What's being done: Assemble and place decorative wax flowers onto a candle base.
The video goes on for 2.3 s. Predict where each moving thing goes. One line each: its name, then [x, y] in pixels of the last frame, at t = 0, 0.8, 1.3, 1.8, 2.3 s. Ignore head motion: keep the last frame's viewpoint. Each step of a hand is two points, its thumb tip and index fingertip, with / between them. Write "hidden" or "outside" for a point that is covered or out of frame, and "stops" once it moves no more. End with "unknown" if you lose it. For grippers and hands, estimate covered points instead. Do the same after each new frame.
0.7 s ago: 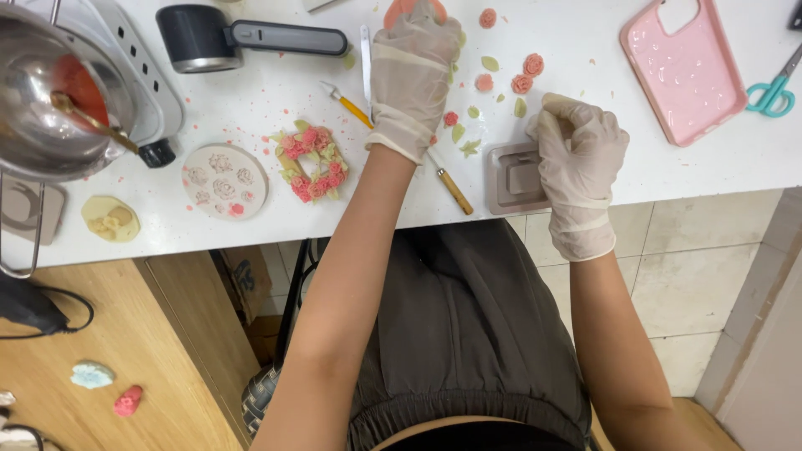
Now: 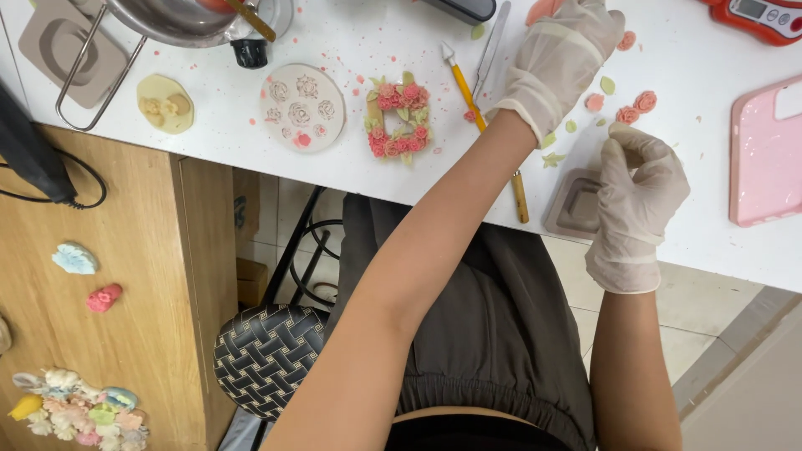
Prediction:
small green wax leaf: hidden hidden [565, 82] [406, 115] [409, 113]
left hand: [591, 41]/[599, 33] [585, 57]/[600, 38] [570, 95]/[554, 82] [405, 121]/[401, 109] [409, 120]/[396, 113]
right hand: [609, 145]/[616, 131] [632, 161]/[635, 153] [642, 146]/[645, 137] [557, 127]/[561, 114] [498, 131]/[498, 123]

